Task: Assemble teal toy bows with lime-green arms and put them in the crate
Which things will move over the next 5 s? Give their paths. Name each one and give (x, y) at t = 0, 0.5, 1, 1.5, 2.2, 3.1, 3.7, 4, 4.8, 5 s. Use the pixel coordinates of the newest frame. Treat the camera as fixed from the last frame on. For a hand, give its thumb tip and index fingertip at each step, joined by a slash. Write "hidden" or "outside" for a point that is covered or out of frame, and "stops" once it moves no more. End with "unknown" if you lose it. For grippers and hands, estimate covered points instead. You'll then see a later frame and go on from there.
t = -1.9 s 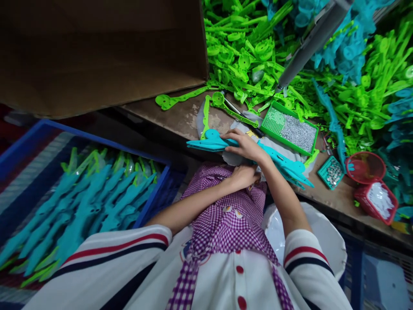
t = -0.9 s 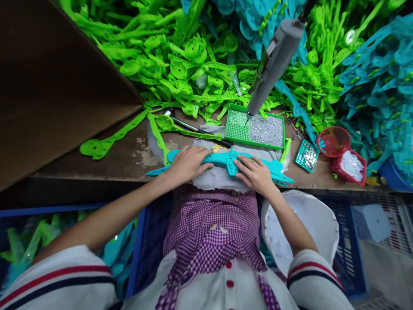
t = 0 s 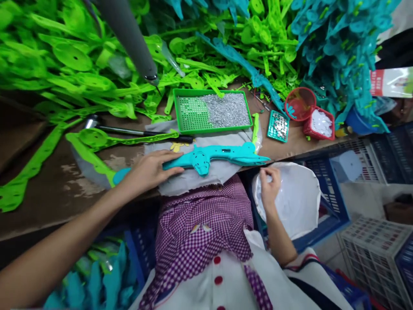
right hand: (264, 167)/(262, 166) (250, 166)/(249, 162) (250, 169)/(250, 156) (213, 179)/(206, 163) (278, 112)/(274, 110) (262, 116)/(260, 114) (223, 140)/(220, 141) (219, 151)/(218, 149) (220, 151)/(220, 154) (217, 149)/(216, 152)

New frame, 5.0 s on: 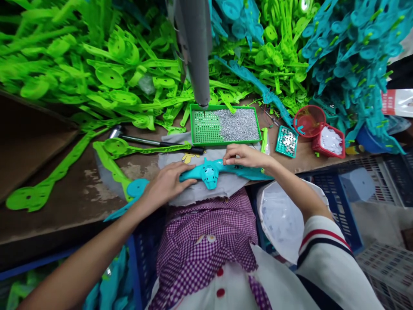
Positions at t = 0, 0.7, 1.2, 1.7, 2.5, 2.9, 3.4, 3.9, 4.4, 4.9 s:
grey hanging electric screwdriver: (195, 50) (195, 50) (195, 50) (219, 78) (224, 82) (237, 124) (223, 132) (222, 101) (226, 83) (225, 85)
right hand: (227, 164)/(226, 167) (230, 167)/(227, 165) (229, 168)/(230, 162) (188, 78)/(193, 72) (201, 77)/(200, 86) (209, 131)/(198, 127) (189, 149)/(187, 144) (204, 103)/(207, 111) (200, 80)/(199, 89) (196, 79)/(196, 89)

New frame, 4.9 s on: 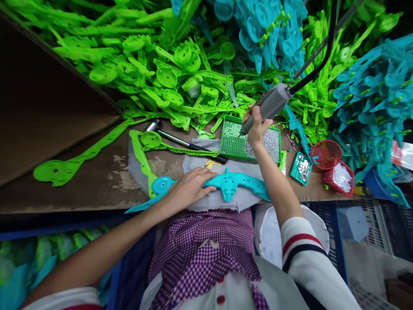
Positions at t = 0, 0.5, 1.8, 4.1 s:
grey hanging electric screwdriver: (267, 108) (283, 156) (257, 152) (282, 170)
right hand: (252, 102)/(242, 106) (266, 168)/(249, 156) (248, 153)/(238, 149) (273, 184)/(250, 171)

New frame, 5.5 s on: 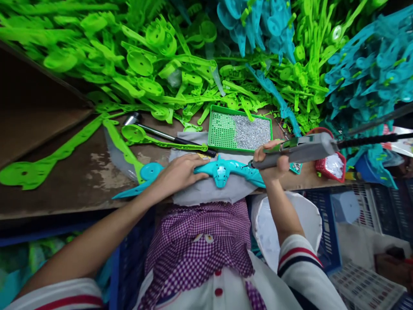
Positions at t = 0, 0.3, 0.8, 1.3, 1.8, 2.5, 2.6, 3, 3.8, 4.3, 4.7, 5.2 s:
grey hanging electric screwdriver: (296, 151) (288, 149) (282, 146) (276, 146) (261, 91) (289, 97) (298, 115) (272, 142) (258, 89) (251, 87) (262, 86) (267, 128)
left hand: (209, 176)/(212, 161) (209, 175)/(212, 161) (210, 175)/(212, 161) (209, 176)/(212, 161) (208, 176)/(212, 161) (208, 176)/(212, 161) (208, 175)/(212, 160) (209, 176)/(212, 161) (208, 175)/(212, 161) (209, 176)/(213, 162) (208, 175)/(212, 162) (192, 188)/(192, 168)
right hand: (282, 158)/(267, 149) (272, 154)/(260, 148) (266, 154)/(255, 149) (262, 150)/(252, 150) (251, 90)/(240, 96) (276, 102)/(258, 100) (284, 115)/(263, 113) (258, 150)/(246, 145) (243, 87)/(233, 97) (239, 86)/(230, 97) (251, 85)/(239, 92) (247, 130)/(232, 126)

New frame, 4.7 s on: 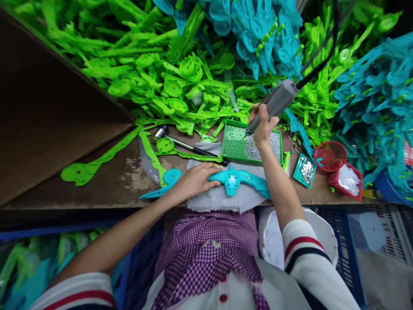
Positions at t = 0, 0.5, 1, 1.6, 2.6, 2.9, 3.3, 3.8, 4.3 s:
teal toy bow with lime-green arms: (232, 180) (232, 184) (227, 183) (230, 184) (232, 184) (228, 179) (230, 183) (235, 183) (205, 176)
grey hanging electric screwdriver: (273, 104) (268, 149) (209, 155) (229, 162) (240, 147) (227, 145) (226, 150) (243, 156) hidden
left hand: (220, 183)/(223, 171) (206, 193)/(207, 175) (165, 185)/(156, 170) (191, 197)/(189, 175) (154, 180)/(150, 171) (170, 176)/(169, 175) (180, 183)/(177, 175) (179, 178)/(182, 176) (179, 162)/(179, 166)
right hand: (263, 104)/(252, 109) (259, 145)/(245, 140) (201, 160)/(195, 153) (219, 166)/(212, 156) (236, 150)/(224, 146) (218, 149)/(209, 145) (220, 155)/(212, 149) (250, 148)/(235, 143) (172, 252)/(189, 214)

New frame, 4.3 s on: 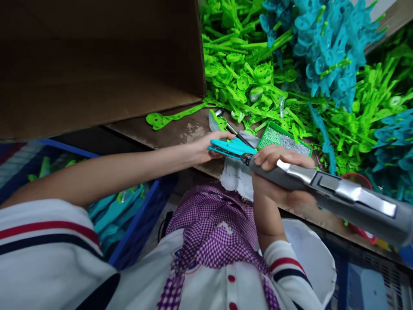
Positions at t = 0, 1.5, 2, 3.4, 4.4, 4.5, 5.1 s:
teal toy bow with lime-green arms: (248, 155) (266, 172) (267, 170) (259, 195) (286, 185) (287, 185) (288, 191)
grey hanging electric screwdriver: (326, 189) (356, 177) (329, 150) (344, 144) stops
left hand: (236, 136)/(232, 140) (227, 157)/(225, 154) (226, 152)/(225, 152) (240, 201)/(232, 177) (235, 167)/(233, 170) (235, 165)/(233, 168) (237, 171)/(234, 172)
right hand: (277, 166)/(270, 160) (337, 170)/(305, 157) (304, 147)/(292, 141) (237, 225)/(253, 210) (235, 210)/(241, 193) (239, 207)/(242, 191) (273, 195)/(270, 181)

